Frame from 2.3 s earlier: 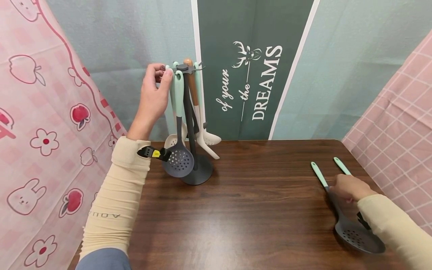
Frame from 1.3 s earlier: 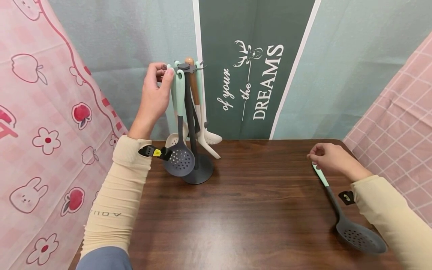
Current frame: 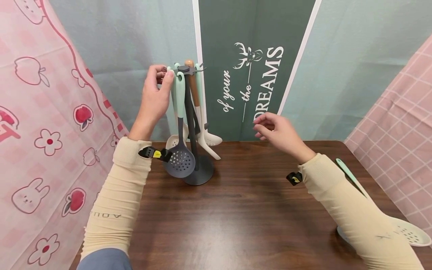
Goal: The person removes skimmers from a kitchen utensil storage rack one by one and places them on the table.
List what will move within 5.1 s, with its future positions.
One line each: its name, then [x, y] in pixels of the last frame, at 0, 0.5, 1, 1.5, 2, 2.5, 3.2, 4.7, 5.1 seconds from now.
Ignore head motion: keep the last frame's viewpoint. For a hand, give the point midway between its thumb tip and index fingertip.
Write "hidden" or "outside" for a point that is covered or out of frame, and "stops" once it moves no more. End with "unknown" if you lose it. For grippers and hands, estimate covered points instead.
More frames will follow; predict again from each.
cream skimmer with mint handle: [202, 130] [202, 130] [202, 130] [202, 130] [202, 130] [202, 130] [203, 130] [215, 128] [219, 126]
right hand: [260, 126] [240, 120] [224, 117] [213, 119] [208, 122] [202, 126] [203, 128] [215, 130] [220, 127]

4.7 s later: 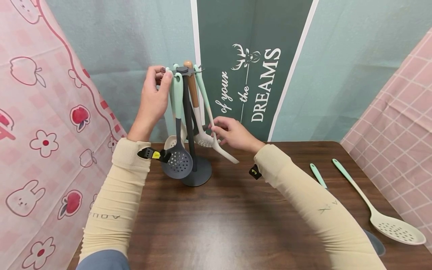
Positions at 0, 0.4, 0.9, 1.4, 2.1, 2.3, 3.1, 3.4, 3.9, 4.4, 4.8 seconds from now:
cream skimmer with mint handle: [213, 129] [218, 127] [217, 126] [217, 125] [219, 124] [219, 123] [227, 119] [231, 118] [244, 116] [256, 118] [267, 125]
right hand: [213, 130] [218, 128] [218, 127] [218, 125] [219, 123] [220, 122] [227, 117] [232, 115] [246, 113] [259, 115] [270, 121]

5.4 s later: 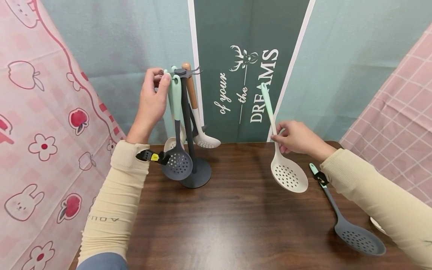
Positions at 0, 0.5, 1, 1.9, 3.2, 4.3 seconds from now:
cream skimmer with mint handle: [276, 142] [283, 161] [286, 179] [293, 195] [296, 200] [296, 201]
right hand: [280, 139] [286, 157] [290, 176] [298, 195] [304, 201] [302, 202]

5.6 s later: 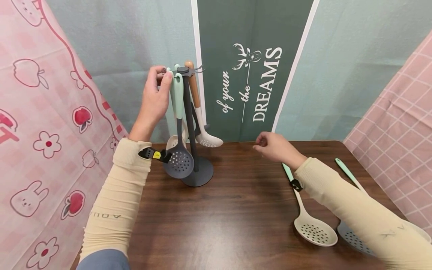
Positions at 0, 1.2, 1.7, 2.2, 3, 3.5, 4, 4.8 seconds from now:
right hand: [261, 148] [212, 119] [207, 115] [204, 118] [201, 124] [202, 125] [203, 124] [207, 121]

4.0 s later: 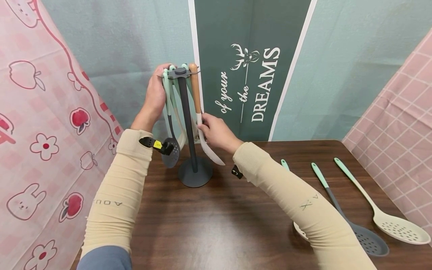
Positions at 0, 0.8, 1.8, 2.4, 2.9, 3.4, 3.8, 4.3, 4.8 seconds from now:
white skimmer with wooden handle: [200, 121] [204, 118] [218, 121] [230, 126] [241, 132] [248, 139] [255, 155] [262, 173] [263, 183]
right hand: [201, 124] [205, 121] [220, 123] [231, 128] [243, 132] [250, 137] [255, 150] [263, 168] [264, 179]

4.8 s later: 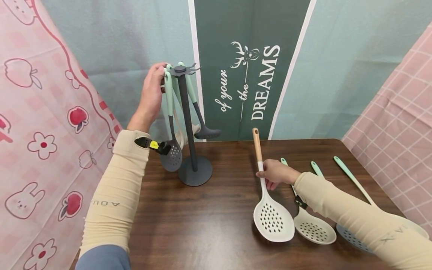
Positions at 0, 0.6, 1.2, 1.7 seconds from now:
white skimmer with wooden handle: [263, 182] [264, 191] [265, 196] [264, 197]
right hand: [264, 178] [267, 189] [267, 194] [265, 194]

